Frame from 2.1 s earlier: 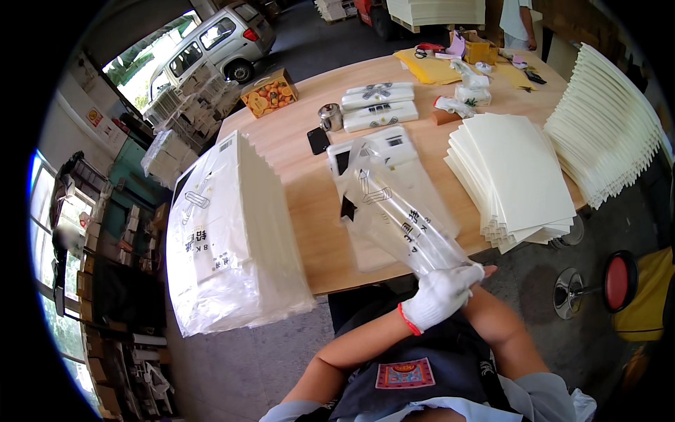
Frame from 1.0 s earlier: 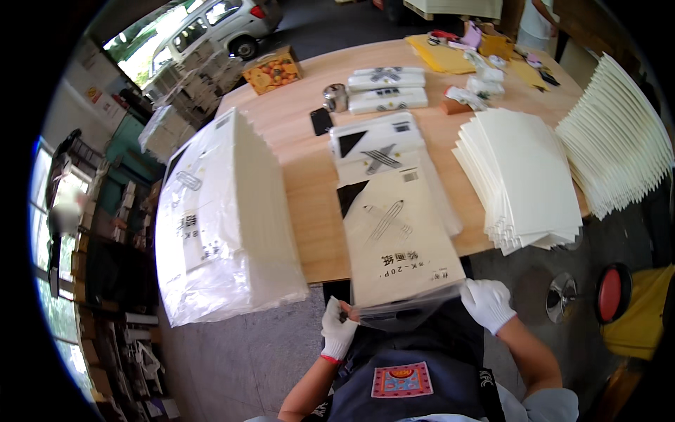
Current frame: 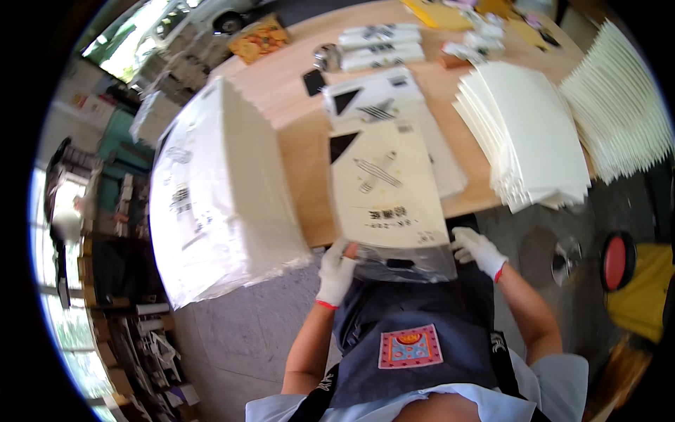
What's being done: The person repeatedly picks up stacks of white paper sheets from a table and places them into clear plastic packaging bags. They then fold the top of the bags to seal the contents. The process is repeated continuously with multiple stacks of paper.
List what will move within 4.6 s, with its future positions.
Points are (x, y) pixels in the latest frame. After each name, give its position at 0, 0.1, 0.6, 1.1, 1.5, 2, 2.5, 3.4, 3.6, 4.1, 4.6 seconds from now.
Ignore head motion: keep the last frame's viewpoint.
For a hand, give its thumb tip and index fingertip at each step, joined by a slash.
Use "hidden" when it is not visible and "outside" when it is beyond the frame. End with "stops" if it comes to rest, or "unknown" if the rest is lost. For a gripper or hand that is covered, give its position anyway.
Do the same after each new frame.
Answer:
clear printed plastic bag: (387, 195) (379, 194) (183, 195) (190, 186) stops
stack of white paper sheets: (387, 188) (378, 187) (184, 178) (190, 173) stops
clear printed plastic bag: hidden hidden (380, 145) (380, 145) (402, 142) (423, 145) (496, 188) (458, 169) (448, 152) (424, 161) (426, 157)
stack of white paper sheets: hidden hidden (535, 134) (535, 134) (535, 134) (535, 134) (535, 134) (523, 158) (489, 189) (478, 184) (436, 213)
left hand: (357, 244)/(358, 249) (358, 235)/(355, 240) (156, 265)/(164, 265) (381, 240)/(377, 231) (402, 185)/(397, 187) (384, 125)/(383, 117) (483, 265)/(500, 258) (483, 169)/(491, 176) (441, 188)/(444, 186) (422, 173)/(416, 143) (424, 284)/(436, 270)
right hand: (458, 235)/(453, 235) (430, 233)/(422, 228) (227, 192)/(253, 200) (395, 262)/(396, 270) (426, 253)/(422, 260) (426, 171)/(428, 171) (425, 197)/(424, 191) (496, 221)/(500, 207) (531, 214)/(539, 203) (494, 229)/(499, 222) (459, 211)/(446, 211)

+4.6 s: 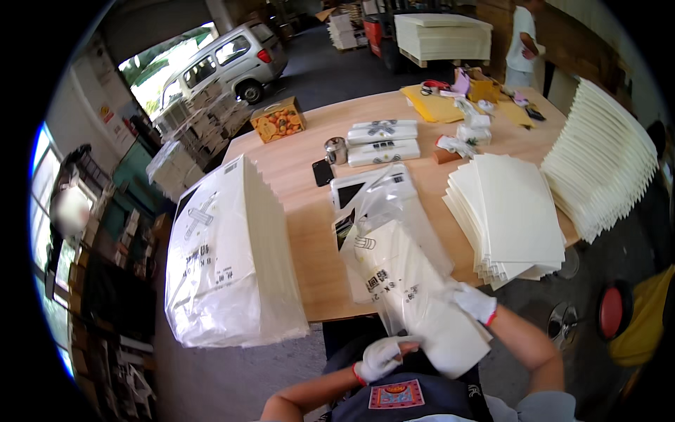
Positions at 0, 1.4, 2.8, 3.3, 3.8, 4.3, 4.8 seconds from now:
clear printed plastic bag: (392, 253) (381, 281) (378, 291) (251, 275) (213, 254) stops
stack of white paper sheets: (422, 295) (389, 288) (379, 285) (257, 258) (215, 239) stops
clear printed plastic bag: hidden hidden hidden (380, 235) (380, 235) (390, 235) (398, 236)
left hand: (408, 354)/(418, 341) (422, 348)/(429, 338) (332, 363)/(332, 364) (229, 334)/(233, 349) (237, 335)/(234, 329) (398, 276)/(392, 275) (387, 245)/(388, 244)
right hand: (442, 292)/(431, 293) (447, 325)/(451, 306) (433, 309)/(427, 312) (352, 275)/(342, 274) (284, 329)/(300, 312) (409, 342)/(413, 346) (400, 251)/(393, 258)

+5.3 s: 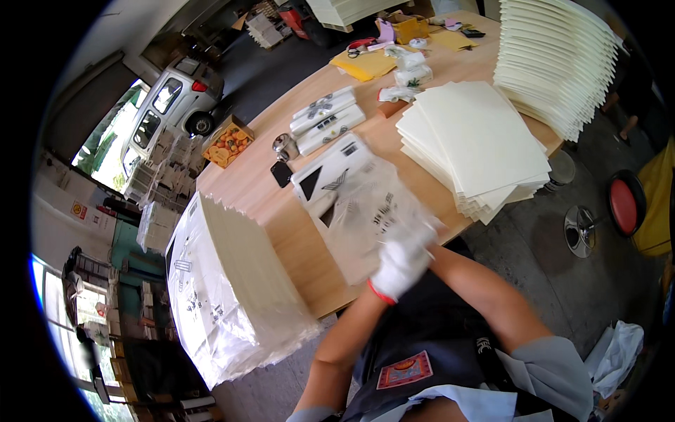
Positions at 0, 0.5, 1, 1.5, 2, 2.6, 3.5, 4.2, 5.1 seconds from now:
clear printed plastic bag: (374, 216) (361, 223) (368, 216) (358, 256) (330, 259) (351, 241) (368, 258) (351, 257) (345, 263)
stack of white paper sheets: (483, 139) (483, 139) (467, 191) (451, 210) (419, 266) (381, 254) (369, 251) (350, 248) (340, 255)
left hand: (425, 245)/(439, 228) (401, 243)/(404, 234) (428, 223)/(432, 217) (447, 270)/(433, 231) (394, 293)/(392, 270) (405, 272)/(407, 262) (360, 326)/(354, 336) (379, 327)/(384, 315) (335, 311)/(334, 312)
right hand: (385, 238)/(390, 236) (446, 215)/(451, 201) (445, 276)/(448, 256) (453, 241)/(459, 238) (434, 266)/(441, 261) (411, 304)/(404, 283) (450, 294)/(464, 294) (394, 267)/(390, 268) (404, 280)/(397, 283)

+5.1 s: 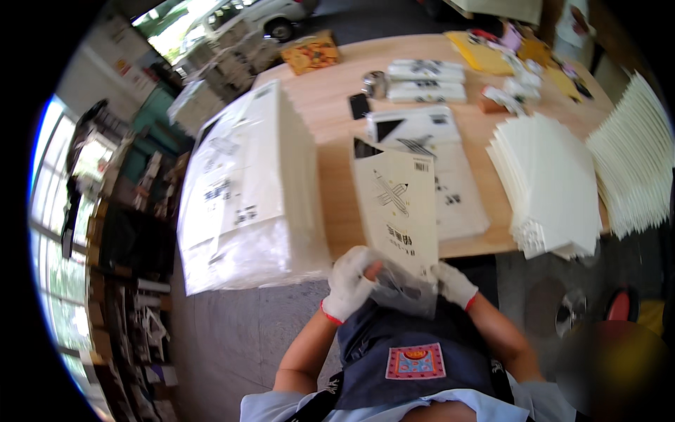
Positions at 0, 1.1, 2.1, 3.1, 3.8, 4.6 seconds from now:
clear printed plastic bag: (399, 222) (232, 182) stops
stack of white paper sheets: (399, 211) (233, 168) stops
clear printed plastic bag: hidden (425, 181) (429, 187) (466, 212) (451, 192) (433, 203)
stack of white paper sheets: (561, 181) (561, 181) (561, 181) (561, 181) (567, 186) (495, 224)
left hand: (374, 264)/(372, 265) (382, 254)/(368, 241) (433, 224)/(428, 226) (491, 286)/(504, 280) (496, 219)/(501, 215) (446, 200)/(445, 179)
right hand: (434, 266)/(425, 264) (469, 224)/(478, 207) (458, 269)/(459, 260) (443, 239)/(447, 238) (522, 220)/(532, 218) (510, 266)/(516, 251)

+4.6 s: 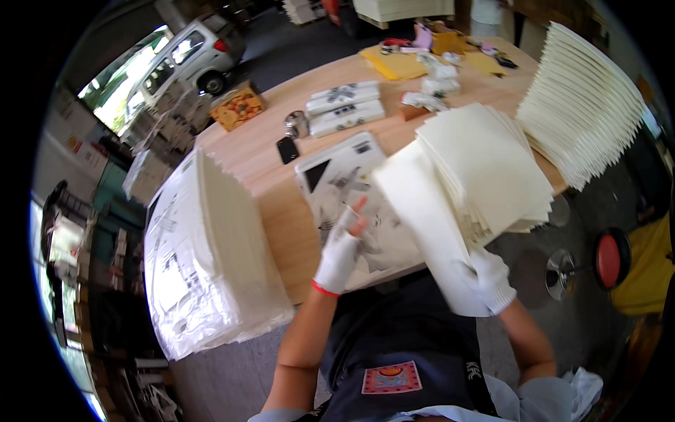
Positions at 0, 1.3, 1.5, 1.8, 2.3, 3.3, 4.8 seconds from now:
clear printed plastic bag: (364, 227) (363, 239) (372, 267) (373, 271) (357, 264) (190, 259) (180, 254)
stack of white paper sheets: (432, 227) (379, 267) (378, 278) (374, 266) (356, 254) (184, 241) (179, 239)
clear printed plastic bag: hidden hidden hidden hidden hidden (334, 219) (364, 213)
left hand: (369, 223)/(367, 201) (369, 315)/(368, 309) (350, 338)/(345, 339) (358, 338)/(349, 342) (328, 351)/(323, 352) (163, 336)/(165, 329) (367, 217)/(369, 217)
right hand: (458, 263)/(460, 247) (437, 273)/(439, 258) (446, 310)/(449, 304) (440, 316)/(450, 317) (408, 281)/(403, 284) (287, 251)/(286, 254) (378, 224)/(373, 223)

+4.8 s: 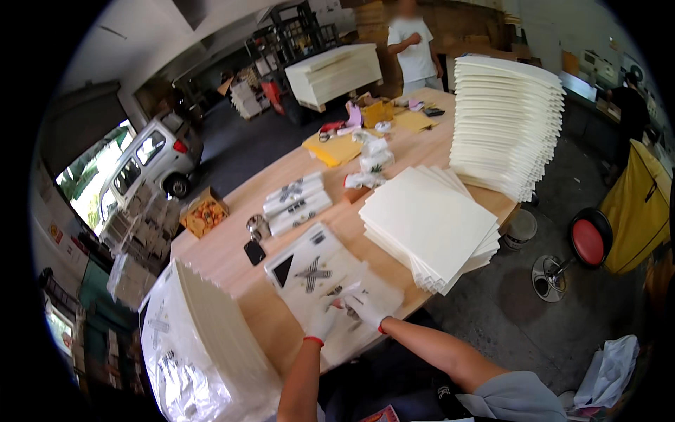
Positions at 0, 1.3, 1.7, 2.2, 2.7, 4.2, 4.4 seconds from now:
clear printed plastic bag: (335, 295) (335, 298) (324, 302) (331, 306) (333, 307) (346, 331) (351, 333)
stack of white paper sheets: (429, 222) (432, 221) (412, 284) (404, 287) (375, 324) (332, 326) (339, 325)
left hand: (335, 299)/(338, 298) (392, 309)/(394, 299) (379, 305)/(384, 299) (369, 324)/(363, 296) (382, 371)/(386, 359) (323, 385)/(320, 388) (328, 411)/(323, 410)
right hand: (346, 302)/(344, 302) (451, 277)/(447, 264) (442, 303)/(444, 288) (425, 316)/(425, 309) (385, 315)/(388, 317) (414, 355)/(417, 356) (392, 335)/(387, 340)

